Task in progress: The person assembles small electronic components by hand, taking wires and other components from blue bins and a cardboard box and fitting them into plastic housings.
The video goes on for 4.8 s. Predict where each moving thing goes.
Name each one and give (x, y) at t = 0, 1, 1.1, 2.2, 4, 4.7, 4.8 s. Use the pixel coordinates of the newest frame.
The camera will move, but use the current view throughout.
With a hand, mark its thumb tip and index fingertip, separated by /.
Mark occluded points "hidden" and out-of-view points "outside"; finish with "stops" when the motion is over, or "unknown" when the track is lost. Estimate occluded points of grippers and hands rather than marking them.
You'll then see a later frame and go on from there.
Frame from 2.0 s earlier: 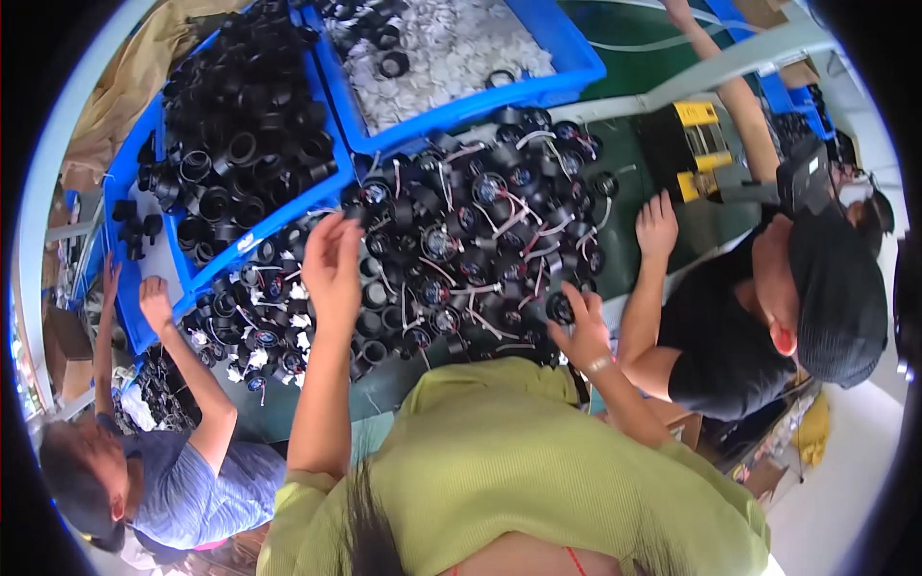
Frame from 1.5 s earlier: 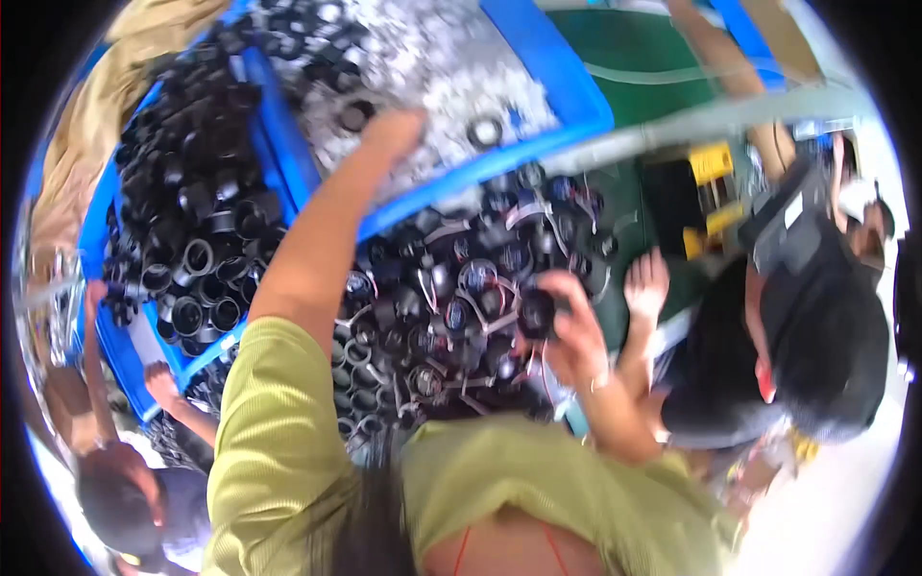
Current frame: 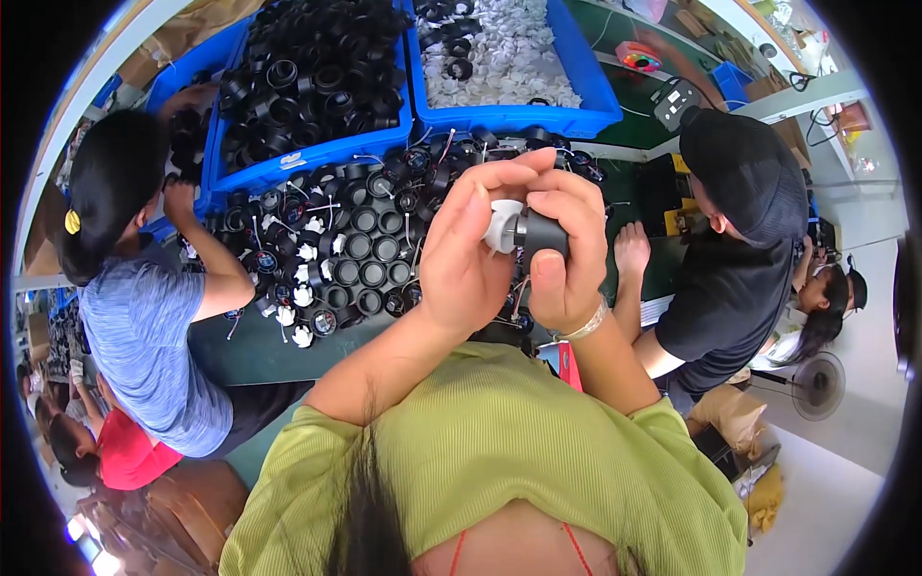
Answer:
black wired motor housing: hidden (539, 191) (539, 189) (462, 196) hidden hidden hidden
black wired motor housing: hidden hidden hidden hidden (547, 203) (567, 178) (564, 170)
white plastic impeller: hidden hidden hidden hidden hidden (453, 87) (446, 107)
left hand: (471, 188)/(524, 165) (330, 160)/(314, 154) (357, 137)/(345, 130) (429, 174)/(462, 165) (440, 84)/(436, 76) (458, 77)/(451, 81) (443, 84)/(446, 90)
right hand: (533, 256)/(536, 194) (533, 204)/(541, 181) (537, 199)/(545, 176) (469, 186)/(464, 174) (550, 204)/(551, 189) (580, 178)/(566, 163) (586, 164)/(566, 149)

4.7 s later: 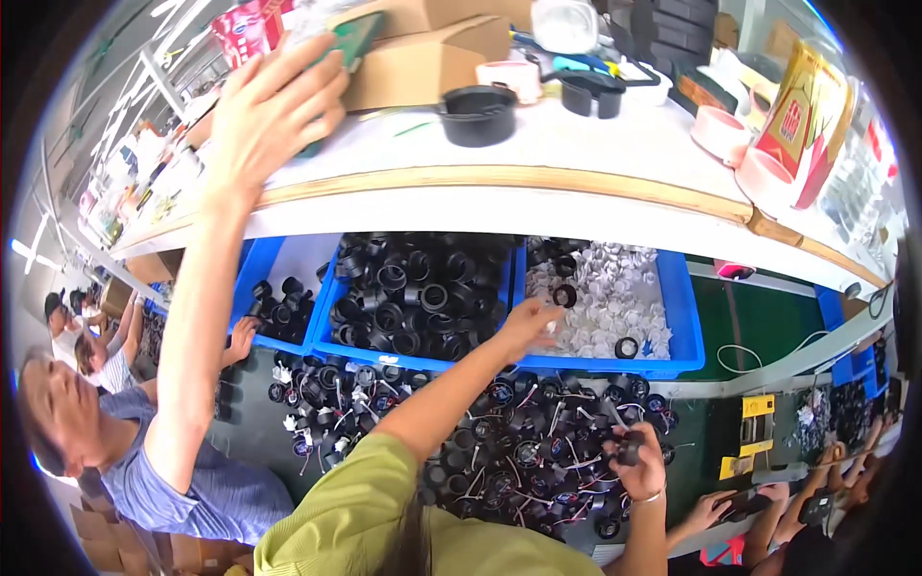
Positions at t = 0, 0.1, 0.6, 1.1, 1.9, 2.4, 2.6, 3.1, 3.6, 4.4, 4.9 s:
black wired motor housing: (628, 448) (624, 447) (540, 506) outside (478, 534) (314, 410) hidden hidden hidden hidden hidden
white plastic impeller: (552, 325) (536, 359) (521, 494) (487, 543) hidden hidden hidden hidden hidden hidden hidden
black wired motor housing: hidden hidden hidden hidden hidden (561, 439) (567, 440) (627, 461) (618, 442) (495, 491) (422, 518)
white plastic impeller: hidden hidden hidden hidden hidden hidden hidden hidden hidden (476, 481) (414, 507)
left hand: (557, 316)/(551, 317) (539, 335)/(541, 340) (519, 460)/(531, 462) (470, 504)/(510, 508) (468, 515)/(502, 498) (325, 407)/(317, 408) (400, 372)/(388, 362) (555, 324)/(554, 322) (577, 316)/(566, 303) (474, 456)/(490, 458) (402, 478)/(430, 471)
right hand: (640, 451)/(633, 430) (646, 445)/(634, 423) (564, 500)/(555, 479) outside/(516, 550) (468, 540)/(477, 523) (550, 446)/(570, 424) (553, 451)/(572, 425) (605, 459)/(626, 434) (600, 448)/(615, 421) (496, 496)/(507, 457) (419, 521)/(429, 489)

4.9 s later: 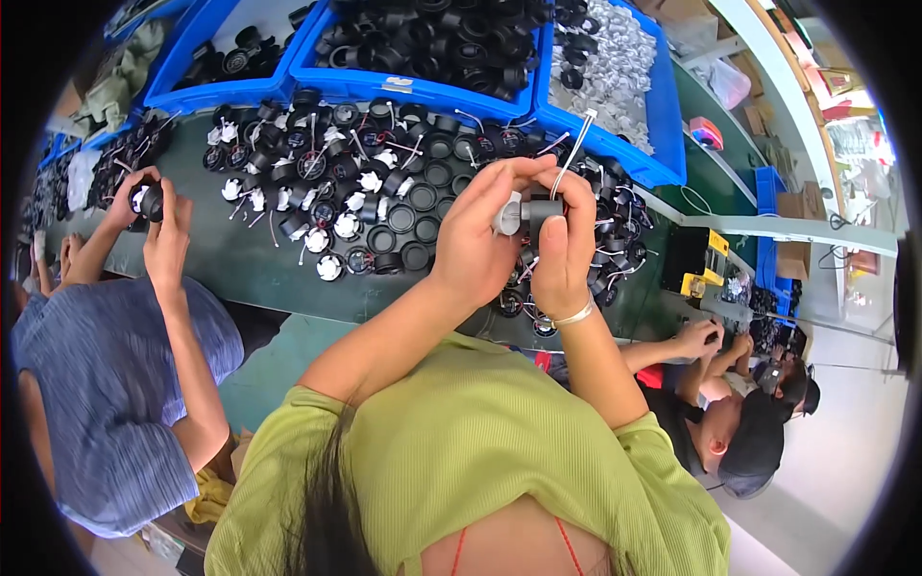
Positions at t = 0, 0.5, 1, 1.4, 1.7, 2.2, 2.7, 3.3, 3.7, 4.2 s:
black wired motor housing: (542, 220) (519, 278) (436, 264) (307, 171) hidden hidden hidden hidden hidden hidden
black wired motor housing: hidden hidden hidden hidden hidden (544, 175) (606, 207) (628, 229) (647, 204) (655, 217)
white plastic impeller: hidden hidden hidden hidden hidden hidden hidden hidden (578, 78) (610, 202)
left hand: (499, 171)/(540, 161) (489, 282)/(529, 206) (420, 244)/(434, 239) (313, 164)/(299, 164) (371, 173)/(368, 166) (515, 154)/(515, 153) (561, 94)/(574, 74) (563, 111)/(575, 98) (592, 91)/(585, 79) (616, 161)/(646, 163)
right hand: (549, 219)/(544, 183) (515, 318)/(519, 250) (431, 263)/(435, 235) (497, 245)/(497, 225) (562, 263)/(564, 256) (536, 187)/(551, 174) (600, 219)/(605, 188) (634, 234)/(623, 220) (648, 208)/(648, 189) (658, 229)/(655, 191)

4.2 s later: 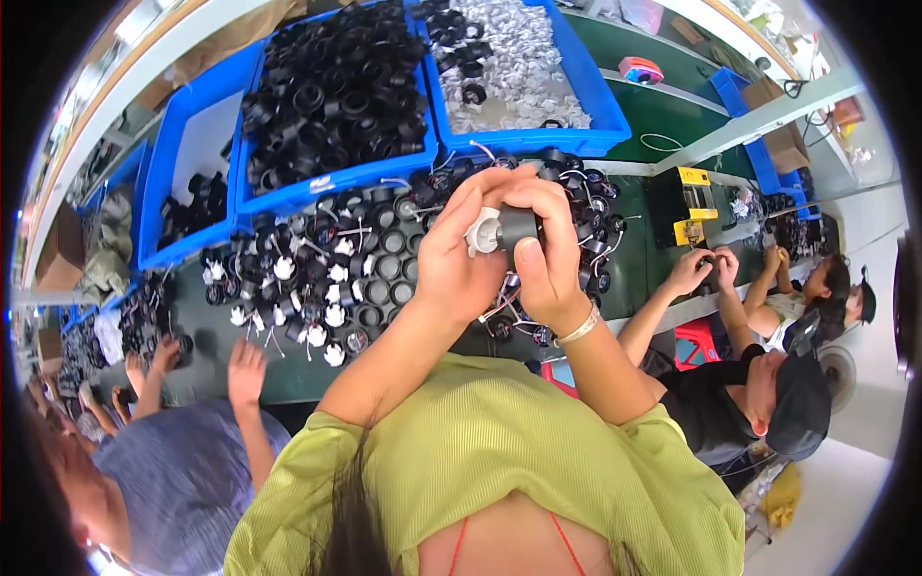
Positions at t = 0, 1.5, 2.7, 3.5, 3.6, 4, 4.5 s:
black wired motor housing: hidden (516, 205) (574, 219) (575, 214) (582, 237) (607, 253) (585, 219)
white plastic impeller: hidden hidden hidden hidden hidden (498, 104) (462, 139)
left hand: (468, 191)/(505, 171) (465, 115)/(459, 107) (465, 101)/(468, 92) (498, 123)/(498, 113) (504, 134)/(502, 121) (497, 108)/(488, 102) (463, 103)/(470, 124)
right hand: (517, 243)/(514, 199) (511, 221)/(517, 187) (573, 238)/(581, 206) (597, 225)/(582, 201) (601, 246)/(586, 224) (627, 262)/(611, 241) (618, 218)/(582, 189)

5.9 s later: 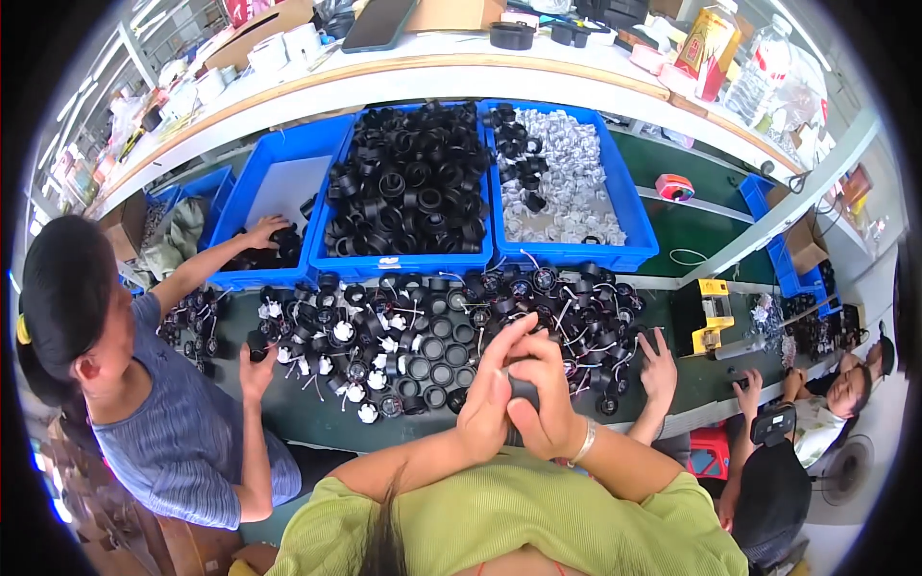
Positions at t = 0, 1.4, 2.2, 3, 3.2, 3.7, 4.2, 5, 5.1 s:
black wired motor housing: hidden (546, 306) (551, 321) (498, 394) (499, 392) (481, 415) (440, 407) hidden hidden
white plastic impeller: hidden hidden (480, 324) (480, 395) (480, 395) hidden hidden hidden hidden
left hand: (498, 373)/(519, 317) (507, 236)/(507, 233) (473, 292)/(506, 273) (460, 333)/(518, 328) (458, 334)/(516, 328) (459, 360)/(512, 364) (425, 375)/(444, 382) (522, 234)/(522, 230) (517, 241)/(517, 238)
right hand: (505, 405)/(512, 366) (550, 317)/(544, 297) (572, 319)/(555, 297) (498, 400)/(493, 371) (498, 399)/(494, 369) (476, 419)/(476, 400) (442, 423)/(442, 380) (546, 325)/(547, 309) (550, 326)/(551, 315)

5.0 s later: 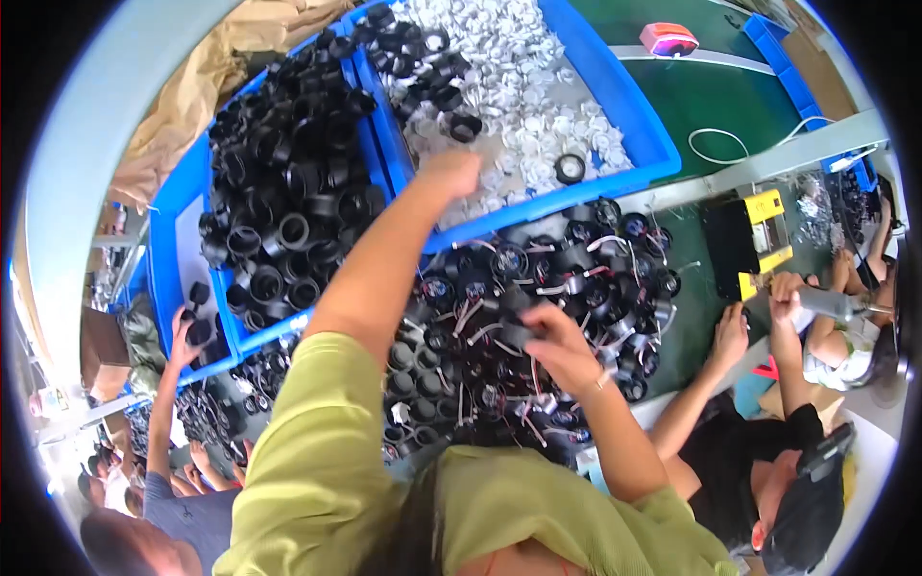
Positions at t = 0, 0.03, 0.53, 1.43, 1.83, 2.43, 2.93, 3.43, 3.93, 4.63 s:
black wired motor housing: (519, 331) (526, 336) (566, 360) (479, 522) (428, 555) outside (457, 563) (465, 561) outside (451, 456)
white plastic impeller: hidden hidden (458, 251) (423, 444) (408, 541) hidden hidden hidden hidden hidden
left hand: (471, 180)/(471, 172) (470, 188)/(470, 181) (439, 241)/(468, 234) (451, 487)/(475, 472) (370, 525)/(405, 522) (387, 566)/(406, 561) (430, 564)/(450, 537) (420, 555)/(454, 519) unknown
right hand: (530, 352)/(529, 322) (537, 354)/(536, 329) (590, 374)/(553, 330) (488, 548)/(474, 486) outside/(414, 541) outside/(415, 572) (460, 575)/(450, 530) outside/(459, 534) outside/(450, 559) (443, 467)/(444, 431)

